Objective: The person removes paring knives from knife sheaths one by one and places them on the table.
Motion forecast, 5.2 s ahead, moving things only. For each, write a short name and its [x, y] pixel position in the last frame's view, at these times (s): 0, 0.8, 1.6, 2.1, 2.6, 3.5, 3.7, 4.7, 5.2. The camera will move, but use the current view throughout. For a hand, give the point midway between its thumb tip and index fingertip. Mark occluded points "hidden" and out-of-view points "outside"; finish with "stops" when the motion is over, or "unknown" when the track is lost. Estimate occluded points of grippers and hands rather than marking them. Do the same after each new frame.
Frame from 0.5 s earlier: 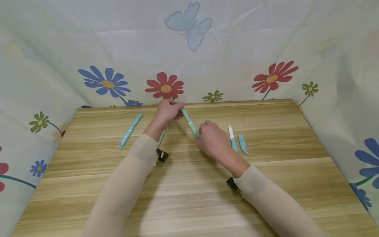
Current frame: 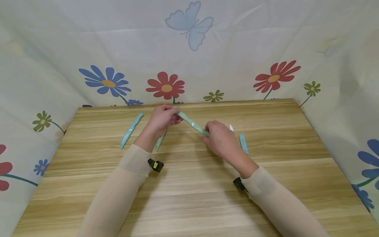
green paring knife with white blade: [189, 121] [190, 124] [193, 128] [193, 129] [193, 128] [195, 128] [194, 128] [195, 130] [197, 134]
green knife sheath: [201, 130] [205, 127] [208, 129] [208, 129] [208, 128] [209, 127] [209, 127] [208, 129] [206, 134]
left hand: [177, 109] [173, 118] [177, 126] [176, 126] [179, 123] [189, 128] [188, 128] [188, 131] [189, 135]
right hand: [201, 135] [206, 130] [208, 130] [208, 130] [209, 129] [209, 129] [208, 129] [206, 130] [201, 134]

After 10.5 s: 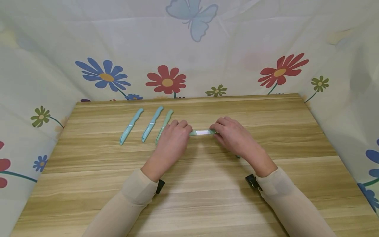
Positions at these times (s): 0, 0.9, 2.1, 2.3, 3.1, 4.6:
green paring knife with white blade: [194, 133] [193, 133] [188, 130] [188, 129] [190, 128] [213, 135]
green knife sheath: [213, 132] [215, 131] [219, 128] [219, 127] [224, 127] [224, 133]
left hand: [185, 134] [183, 134] [179, 130] [179, 129] [182, 130] [205, 139]
right hand: [208, 133] [209, 132] [214, 129] [214, 128] [218, 127] [220, 132]

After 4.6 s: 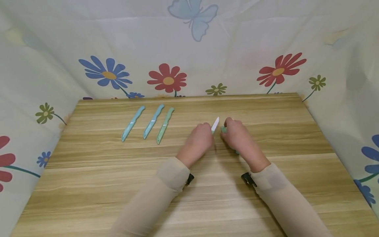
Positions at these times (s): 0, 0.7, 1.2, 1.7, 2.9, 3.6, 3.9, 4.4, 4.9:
green paring knife with white blade: [213, 131] [217, 130] [219, 129] [223, 132] stops
green knife sheath: [224, 130] [224, 131] [224, 134] hidden [228, 146] hidden hidden hidden hidden
left hand: [205, 136] [209, 138] [210, 137] [214, 138] [211, 133] [196, 128] [188, 125] [177, 119] [168, 113]
right hand: [219, 130] [219, 136] [220, 138] [222, 139] [220, 131] [213, 128] [209, 128] [203, 129] [196, 131]

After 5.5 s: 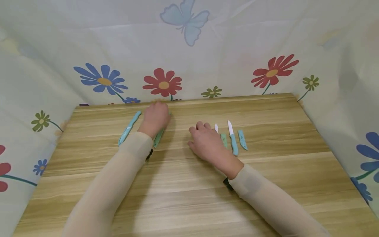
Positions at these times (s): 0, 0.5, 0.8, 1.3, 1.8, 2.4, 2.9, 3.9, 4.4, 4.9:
green paring knife with sheath: [160, 134] [161, 132] [161, 132] [164, 131] [169, 131] [171, 130] [172, 130] [178, 125] [183, 123] [188, 121]
right hand: [186, 136] [185, 137] [185, 138] [182, 139] [177, 141] [174, 145] [176, 145] [185, 138] [192, 133] [198, 127]

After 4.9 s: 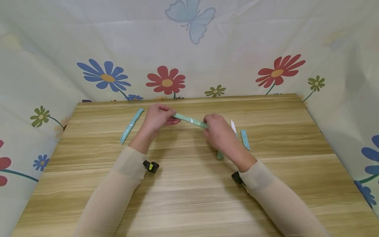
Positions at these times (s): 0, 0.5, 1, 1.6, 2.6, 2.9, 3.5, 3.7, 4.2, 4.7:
green paring knife with sheath: [191, 120] [194, 122] [197, 123] [196, 126] [196, 124] [196, 124] [196, 125] [196, 125] [198, 128] [198, 129]
left hand: [170, 109] [174, 116] [176, 119] [177, 122] [188, 125] [188, 125] [186, 125] [186, 126] [188, 129] [189, 130]
right hand: [201, 127] [205, 125] [208, 123] [206, 126] [205, 125] [205, 125] [205, 125] [205, 125] [199, 128] [200, 130]

